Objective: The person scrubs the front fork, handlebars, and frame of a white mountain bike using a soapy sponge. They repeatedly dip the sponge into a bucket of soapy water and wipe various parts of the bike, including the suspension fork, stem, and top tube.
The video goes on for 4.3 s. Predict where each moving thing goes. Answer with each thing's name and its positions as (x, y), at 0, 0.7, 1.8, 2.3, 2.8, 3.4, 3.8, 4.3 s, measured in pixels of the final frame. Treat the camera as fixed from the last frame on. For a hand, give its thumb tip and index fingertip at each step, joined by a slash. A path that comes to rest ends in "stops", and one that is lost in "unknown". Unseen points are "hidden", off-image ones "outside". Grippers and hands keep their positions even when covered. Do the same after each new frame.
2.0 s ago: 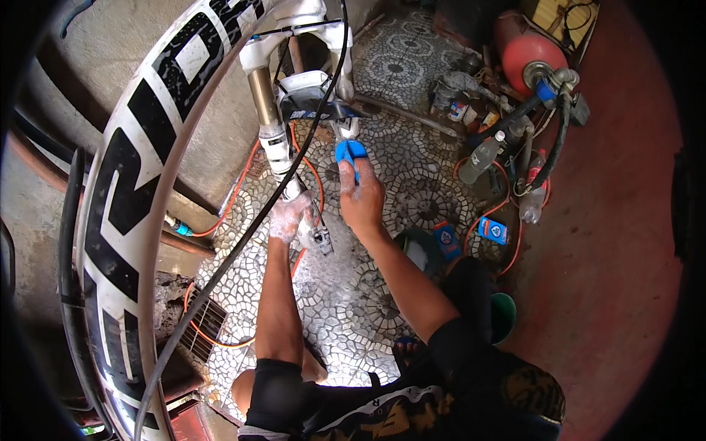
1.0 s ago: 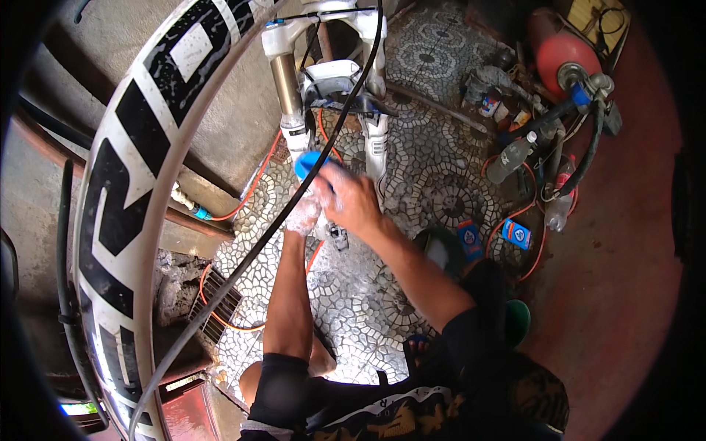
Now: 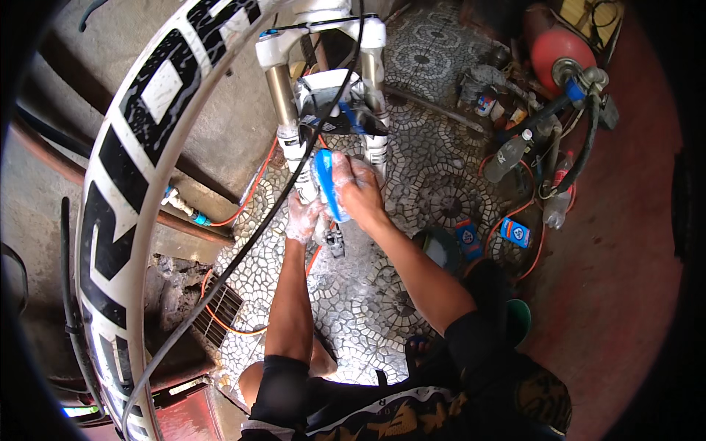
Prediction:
white mountain bike with suspension fork: (290, 137) (277, 140) (281, 143) (298, 134) (307, 132) (299, 136) (293, 135) (285, 131)
blue scrub brush: (328, 184) (299, 154) (350, 160) (340, 146) (352, 138) (353, 154) (359, 175) (350, 214)
left hand: (318, 195)/(316, 189) (287, 186)/(305, 178) (316, 190)/(315, 198) (332, 184)/(307, 189) (337, 183)/(317, 185) (335, 190)/(326, 198) (330, 190)/(324, 200) (325, 185)/(321, 192)
right hand: (329, 143)/(323, 165) (298, 135)/(296, 145) (353, 175)/(349, 158) (351, 158)/(350, 154) (354, 153)/(356, 146) (360, 180)/(357, 173) (357, 192)/(352, 184) (349, 223)/(341, 208)

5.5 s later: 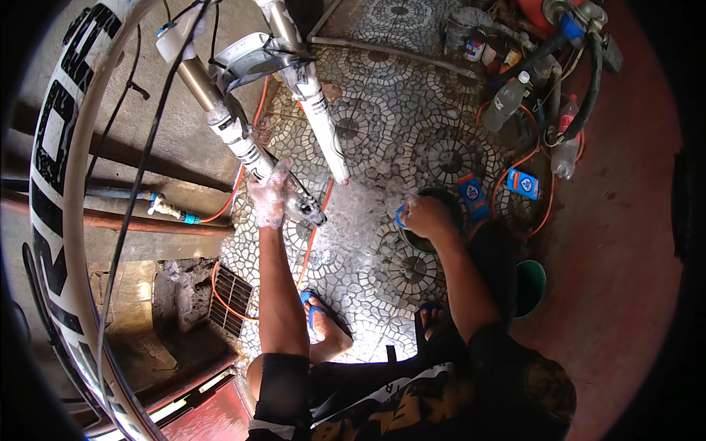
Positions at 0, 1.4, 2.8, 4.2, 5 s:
white mountain bike with suspension fork: (225, 120) (254, 148) (250, 202) (233, 188) (221, 196)
blue scrub brush: (402, 216) (344, 217) (344, 203) hidden hidden
left hand: (286, 163)/(283, 167) (272, 155)/(267, 135) (307, 167)/(304, 153) (305, 161)/(302, 166) (300, 166)/(300, 171)
right hand: (399, 212)/(403, 209) (349, 214)/(344, 216) (347, 198)/(350, 201) (319, 203)/(316, 209) (326, 208)/(318, 218)

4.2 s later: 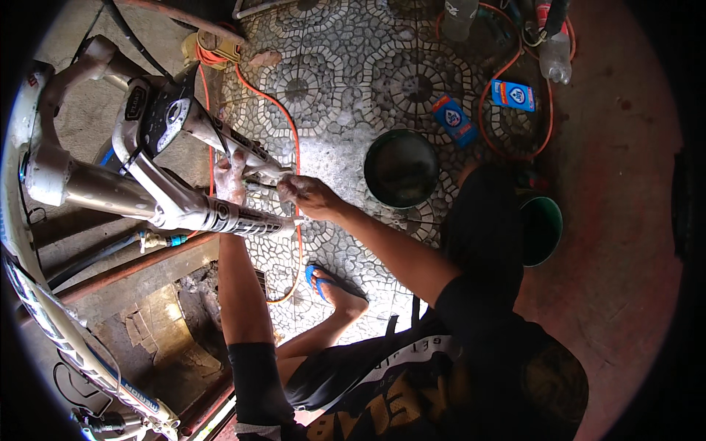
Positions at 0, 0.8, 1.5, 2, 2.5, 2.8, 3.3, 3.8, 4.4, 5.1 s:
white mountain bike with suspension fork: (185, 209) (181, 219) (183, 216) (184, 213) (189, 212) (190, 215) (185, 210) (194, 213) (211, 203) (200, 215)
small thin toothbrush: (268, 185) (274, 184) (271, 190) (286, 193) (271, 185) (271, 182) (277, 175) (271, 166) (272, 182) (273, 198)
right hand: (277, 186)/(278, 191) (286, 187)/(285, 198) (279, 186)/(286, 192) (298, 195)/(316, 202) (282, 195)/(281, 194) (280, 199)/(283, 198) (291, 184)/(296, 181) (278, 172)/(287, 166) (382, 159)/(385, 159) (297, 210)/(293, 202)

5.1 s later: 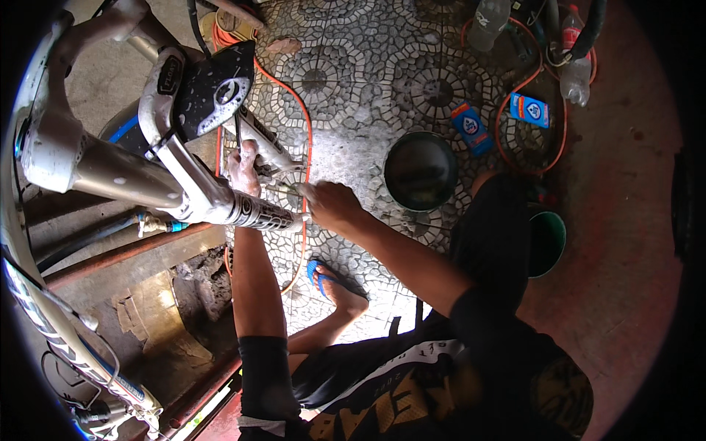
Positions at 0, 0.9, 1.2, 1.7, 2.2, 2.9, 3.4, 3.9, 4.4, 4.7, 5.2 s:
white mountain bike with suspension fork: (206, 202) (210, 187) (214, 184) (218, 188) (219, 185) (227, 181) (219, 182) (219, 185) (213, 176) (210, 172) (214, 160)
small thin toothbrush: (287, 190) (284, 169) (287, 167) (293, 165) (287, 168) (291, 163) (408, 175) hidden hidden hidden (417, 157)
soapy yellow sponge: hidden hidden hidden hidden hidden hidden hidden hidden hidden (352, 183) (280, 191)
left hand: (242, 142)/(249, 144) (245, 135)/(249, 140) (247, 134)/(251, 139) (250, 134)/(251, 138) (255, 136)/(255, 137) (264, 133)/(258, 140) (247, 136)/(251, 143) (248, 138)/(248, 145) (242, 136)/(248, 143) (248, 132)/(248, 139) (239, 129)/(245, 132)
right hand: (311, 205)/(307, 196) (322, 190)/(300, 169) (324, 185)/(302, 166) (318, 151)/(308, 149) (318, 161)/(307, 163) (329, 157)/(309, 147) (426, 166)/(422, 164) (417, 194)/(414, 183) (410, 199)/(410, 185) (359, 195)/(365, 180) (284, 228)/(282, 201)

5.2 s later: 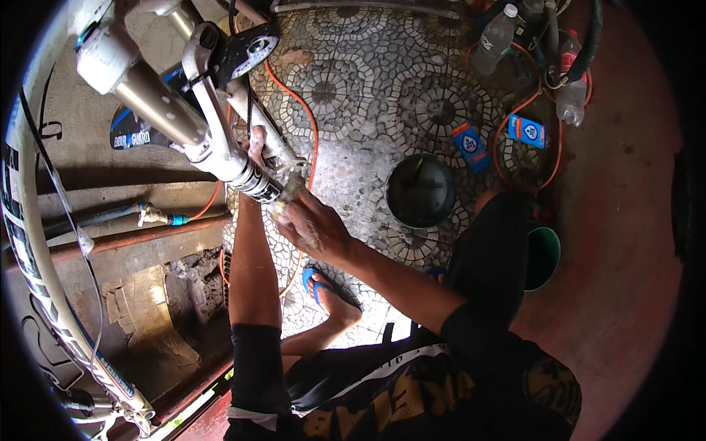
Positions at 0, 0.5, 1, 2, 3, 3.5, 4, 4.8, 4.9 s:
white mountain bike with suspension fork: (223, 158) (227, 161) (229, 168) (220, 180) (223, 170) (211, 165) (210, 161) (212, 166) (211, 167)
soapy yellow sponge: (288, 191) (300, 217) (274, 154) (306, 162) (251, 102) (242, 111) (265, 96) (264, 82) (260, 82)
left hand: (252, 129)/(255, 134) (254, 134)/(252, 132) (263, 138)/(263, 144) (246, 162)/(257, 146) (257, 150)/(252, 145) (259, 147)/(256, 145) (262, 143)/(261, 145) (265, 146)/(268, 154) (265, 147)/(269, 154)
right hand: (289, 228)/(290, 200) (290, 237)/(284, 225) (287, 170)/(281, 153) (299, 166)/(294, 162) (252, 116)/(239, 94) (247, 125)/(235, 94) (263, 90)/(269, 74) (255, 101)/(267, 74) (257, 104)/(270, 76)

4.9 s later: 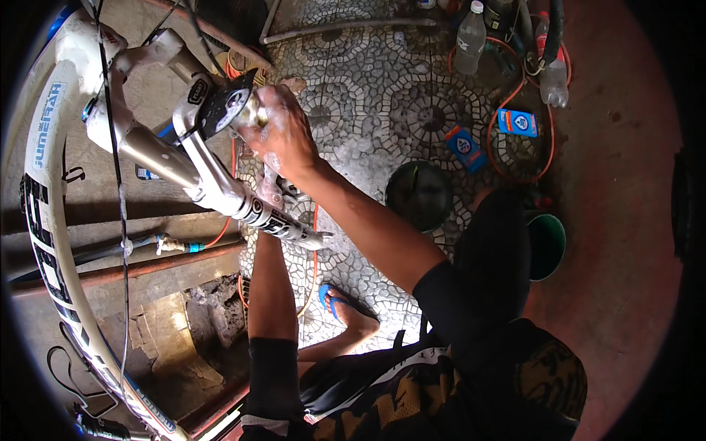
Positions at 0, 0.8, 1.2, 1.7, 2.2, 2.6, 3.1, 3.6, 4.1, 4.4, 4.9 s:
white mountain bike with suspension fork: (221, 192) (200, 175) (220, 177) (213, 167) (209, 167) (197, 178) (203, 179) (210, 174) (207, 172) (211, 173) (203, 172)
soapy yellow sponge: (255, 110) (272, 83) (220, 76) (175, 157) (172, 145) (413, 205) (399, 184) (181, 98) (232, 95) (231, 109) (207, 97)
left hand: (269, 169)/(273, 176) (238, 167)/(225, 172) (250, 183)/(239, 187) (247, 176)/(236, 174) (241, 179)/(236, 181) (231, 187)/(231, 189) (237, 189)/(241, 192) (240, 191)/(245, 196) (237, 187)/(243, 193) (244, 195)/(248, 199) (236, 194)/(242, 199)
right hand: (254, 130)/(263, 104) (274, 98)/(273, 75) (227, 103)/(200, 99) (196, 172)/(180, 168) (202, 128)/(179, 118) (407, 208)/(409, 205) (402, 182)/(392, 182) (198, 108)/(176, 126) (261, 95)/(238, 84) (238, 105)/(230, 88) (239, 96)/(223, 82)

